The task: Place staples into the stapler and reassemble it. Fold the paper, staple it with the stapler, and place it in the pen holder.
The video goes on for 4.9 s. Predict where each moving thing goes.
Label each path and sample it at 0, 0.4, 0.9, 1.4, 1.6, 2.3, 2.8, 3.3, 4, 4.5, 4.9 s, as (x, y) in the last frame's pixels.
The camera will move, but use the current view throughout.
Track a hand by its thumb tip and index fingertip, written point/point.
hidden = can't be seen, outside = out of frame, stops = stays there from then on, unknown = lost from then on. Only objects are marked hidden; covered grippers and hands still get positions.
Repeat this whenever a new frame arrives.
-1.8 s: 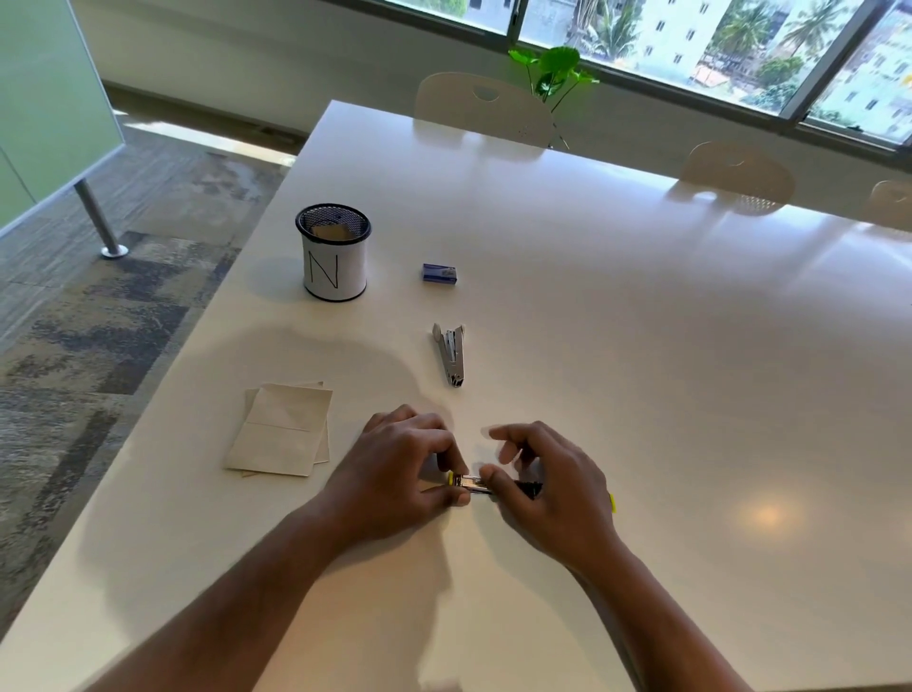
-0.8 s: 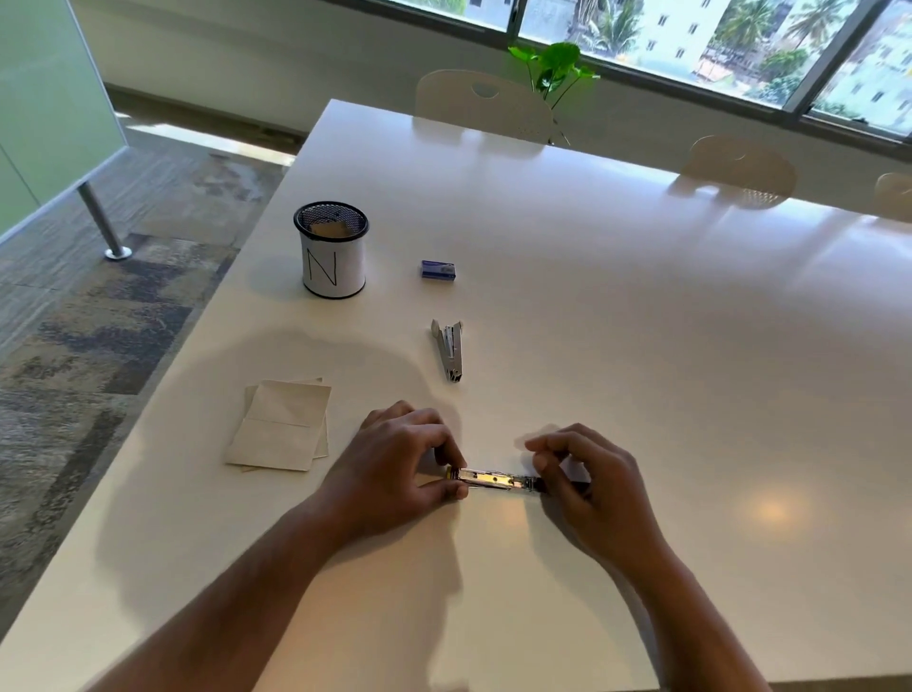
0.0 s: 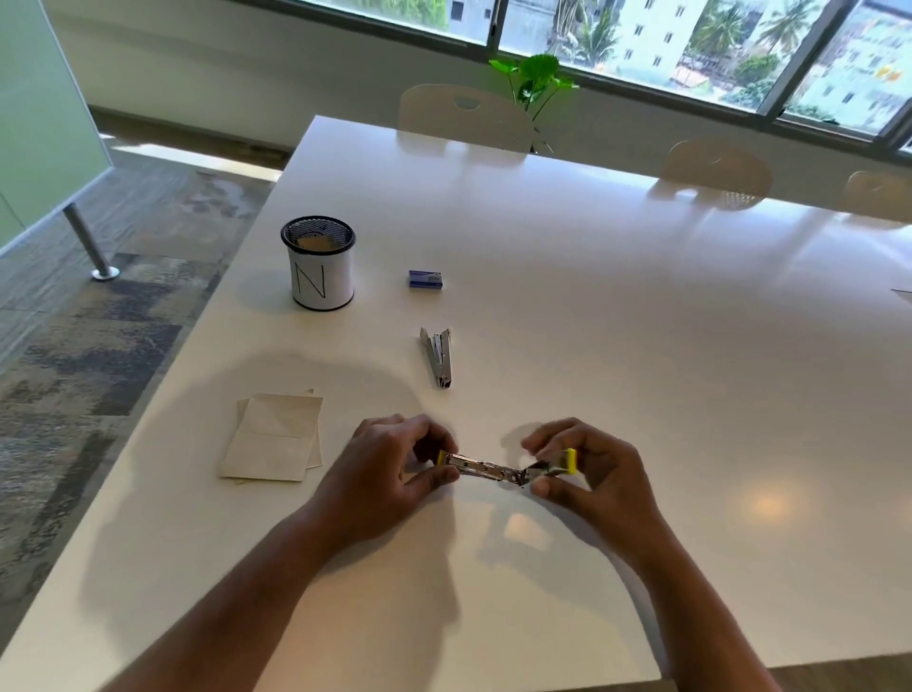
metal stapler with yellow tips: (507, 471) (468, 468) (485, 477) (487, 470) (498, 458) (506, 450) (551, 450) stops
small brown paper sheet: (272, 437) (272, 437) (272, 437) (272, 437) (272, 437) (272, 437) (272, 437) (275, 432) (292, 429) (377, 408) (444, 443)
left hand: (458, 472)/(451, 454) (454, 478)/(456, 450) (470, 494)/(470, 450) (475, 493)/(470, 436) (489, 481)/(483, 425) (505, 464)/(501, 410) (401, 444)/(400, 404) (253, 428)/(252, 375) (280, 426)/(267, 382) (348, 397)/(350, 385) (418, 418)/(419, 406)
right hand: (527, 484)/(540, 463) (468, 467)/(471, 431) (459, 486)/(481, 453) (466, 482)/(481, 445) (479, 469)/(492, 432) (510, 460)/(514, 422) (436, 435)/(442, 424) (265, 447)/(313, 375) (301, 439)/(328, 363) (383, 405)/(400, 388) (466, 420)/(462, 407)

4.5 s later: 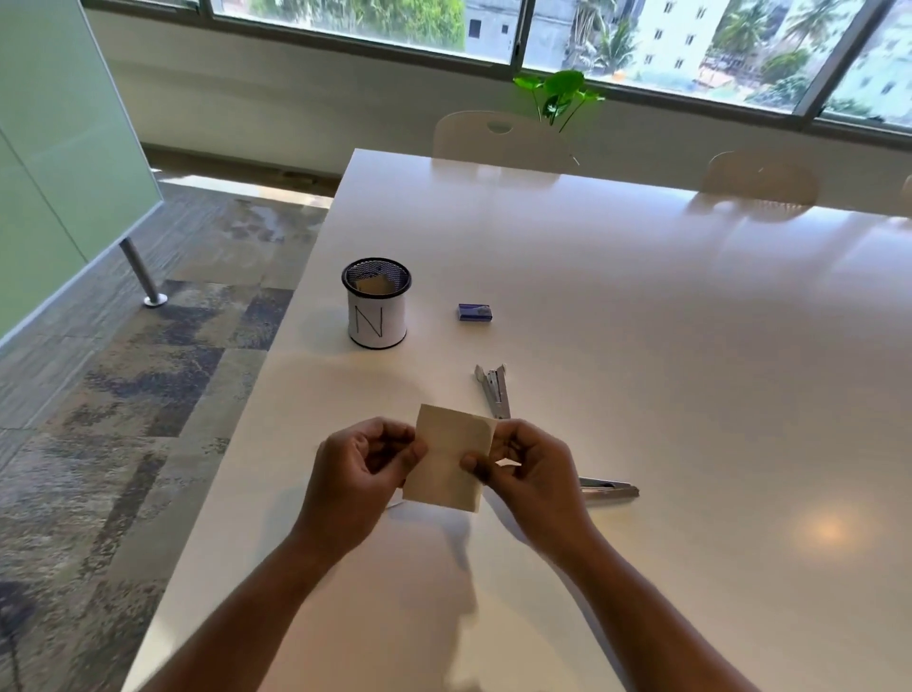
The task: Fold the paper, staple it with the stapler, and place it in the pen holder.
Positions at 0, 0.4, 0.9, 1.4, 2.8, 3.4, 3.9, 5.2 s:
metal stapler with yellow tips: (601, 491) (601, 491) (601, 491) (601, 491) (601, 491) (601, 491) (579, 484) (543, 500)
small brown paper sheet: (449, 457) (515, 492) (523, 498) (515, 498) (530, 528) (530, 518) (522, 502) (536, 494)
left hand: (423, 447)/(421, 433) (491, 467)/(491, 456) (497, 479)/(498, 466) (496, 474)/(501, 463) (528, 502)/(522, 507) (518, 489)/(518, 499) (507, 474)/(505, 488) (527, 473)/(519, 476)
right hand: (457, 455)/(470, 436) (537, 466)/(533, 454) (546, 499)/(535, 483) (554, 491)/(530, 481) (529, 502)/(525, 496) (548, 489)/(551, 500) (572, 525)/(576, 455) (522, 519)/(528, 493)

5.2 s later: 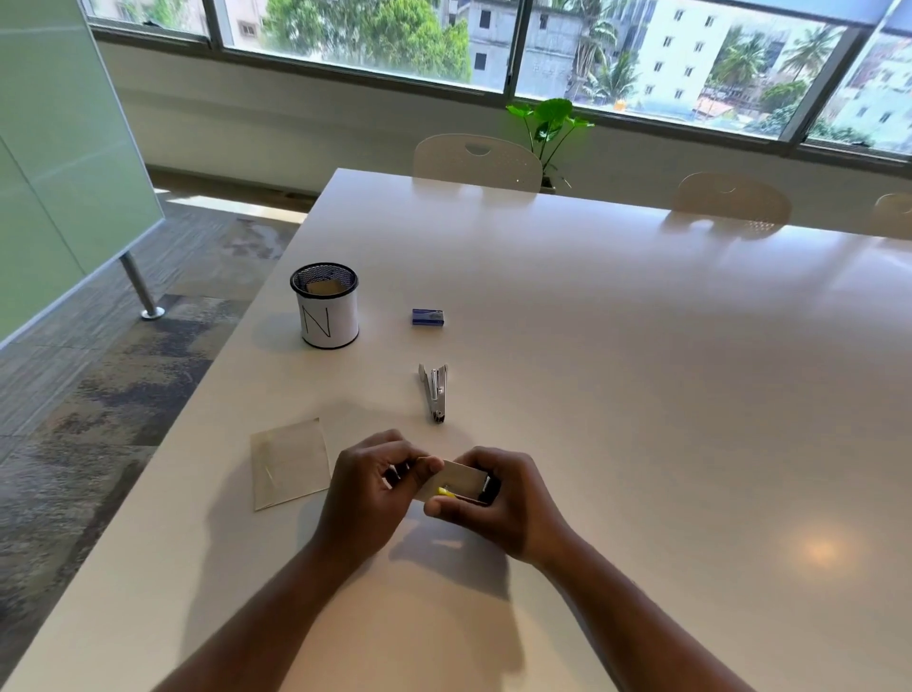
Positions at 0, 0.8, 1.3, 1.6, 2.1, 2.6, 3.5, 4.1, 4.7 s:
metal stapler with yellow tips: (470, 492) (472, 492) (487, 450) (500, 453) (509, 429) (526, 371) (522, 379) stops
small brown paper sheet: (450, 481) (458, 482) (438, 469) (435, 463) (420, 447) (406, 445) (437, 456) (449, 471) (438, 447)
left hand: (439, 459)/(435, 463) (445, 468)/(446, 472) (422, 445)/(423, 444) (416, 446)/(422, 442) (417, 450)/(410, 435) (401, 443)/(399, 429) (430, 471)/(434, 437) (441, 491)/(450, 444) (421, 444)/(427, 448)
right hand: (426, 501)/(442, 480) (426, 500)/(446, 491) (476, 440)/(471, 445) (511, 419)/(477, 442) (499, 426)/(485, 418) (519, 372)/(534, 367) (474, 437)/(477, 425) (464, 446)/(461, 427) (477, 438)/(464, 453)

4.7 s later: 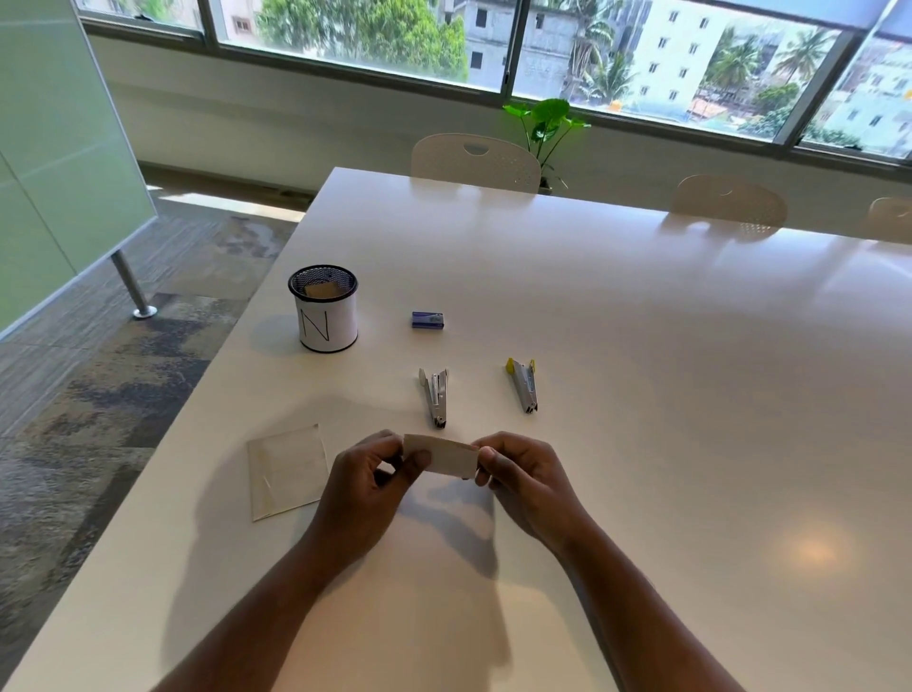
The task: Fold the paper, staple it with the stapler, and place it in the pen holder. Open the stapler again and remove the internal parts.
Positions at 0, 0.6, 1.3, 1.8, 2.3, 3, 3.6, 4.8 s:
small brown paper sheet: (440, 455) (437, 484) (451, 493) (444, 466) (452, 461) (394, 389) (318, 274) (322, 289)
left hand: (423, 452)/(429, 456) (427, 452)/(421, 477) (438, 459)/(433, 483) (418, 449)/(423, 459) (429, 469)/(421, 450) (344, 425)/(340, 389) (308, 393)/(298, 357) (303, 394)/(298, 362)
right hand: (480, 447)/(466, 461) (446, 489)/(454, 495) (458, 469)/(451, 481) (458, 462)/(462, 470) (484, 432)/(470, 443) (421, 384)/(418, 364) (341, 257)/(331, 249) (450, 358)/(433, 349)

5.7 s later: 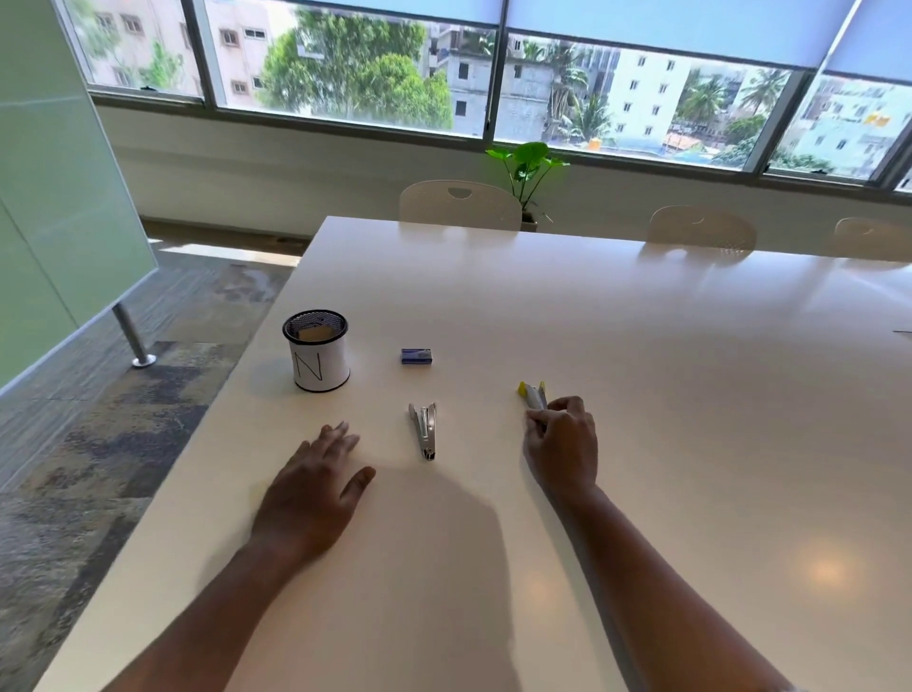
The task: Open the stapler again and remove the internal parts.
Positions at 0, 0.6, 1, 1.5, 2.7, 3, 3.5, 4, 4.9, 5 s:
silver stapler with white tips: (425, 429) (425, 429) (427, 428) (444, 459) (460, 482) (462, 482) (464, 483) (476, 481) stops
left hand: (367, 466)/(354, 432) (371, 460)/(356, 439) (373, 451)/(362, 439) (408, 439)/(413, 433) (442, 484)/(437, 456) (444, 483)/(439, 455) (443, 482)/(447, 456) (435, 487)/(439, 448) stops
right hand: (533, 423)/(528, 418) (476, 432)/(477, 419) (409, 438)/(438, 414) (441, 473)/(444, 453) (446, 488)/(437, 469) (450, 484)/(442, 465) (477, 465)/(464, 451) (514, 438)/(503, 441) (517, 447)/(524, 444) (472, 471)/(480, 459)

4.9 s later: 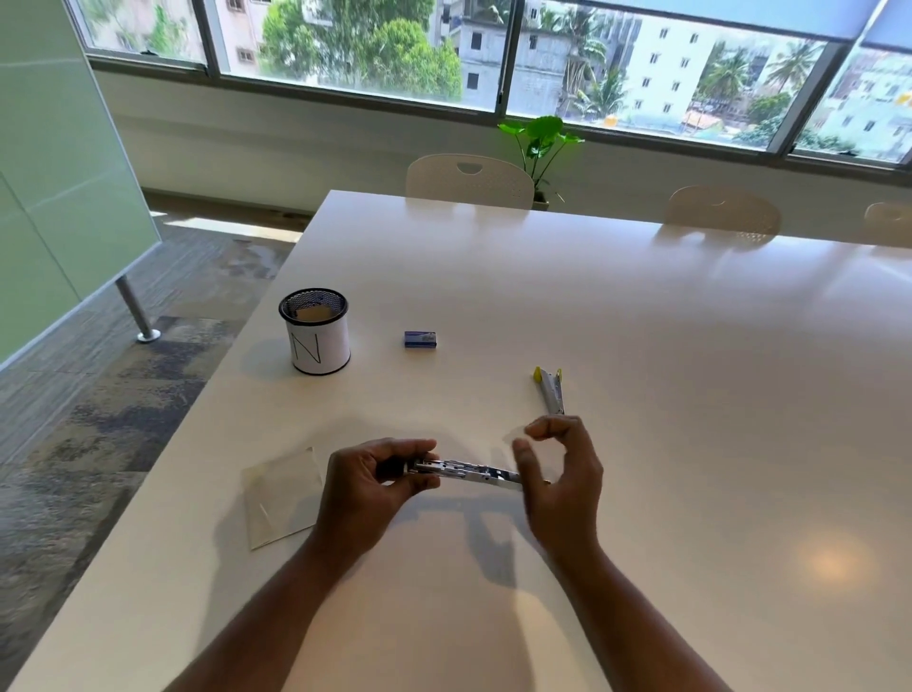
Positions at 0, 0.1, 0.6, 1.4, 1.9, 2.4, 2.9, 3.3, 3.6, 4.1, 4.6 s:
silver stapler with white tips: (477, 472) (475, 475) (451, 477) (464, 479) (467, 472) (459, 464) (460, 465) (452, 463) (457, 471) (457, 460) (456, 455)
small strip of staples: hidden hidden hidden hidden hidden hidden hidden hidden (446, 489) (447, 509) (447, 509)
left hand: (436, 480)/(434, 438) (438, 480)/(435, 440) (442, 479)/(439, 442) (436, 477)/(434, 456) (431, 471)/(430, 452) (431, 469)/(424, 441) (437, 472)/(434, 443) (434, 469)/(431, 445) (432, 470)/(434, 452) (427, 458)/(424, 438) (422, 443)/(420, 446)
right hand: (523, 440)/(531, 437) (475, 465)/(483, 452) (434, 491)/(433, 457) (485, 456)/(497, 469) (454, 475)/(474, 456) (461, 474)/(486, 427) (466, 469)/(490, 425) (463, 470)/(470, 449) (473, 476)/(486, 467) (474, 464)/(481, 451) (480, 453)/(481, 450)

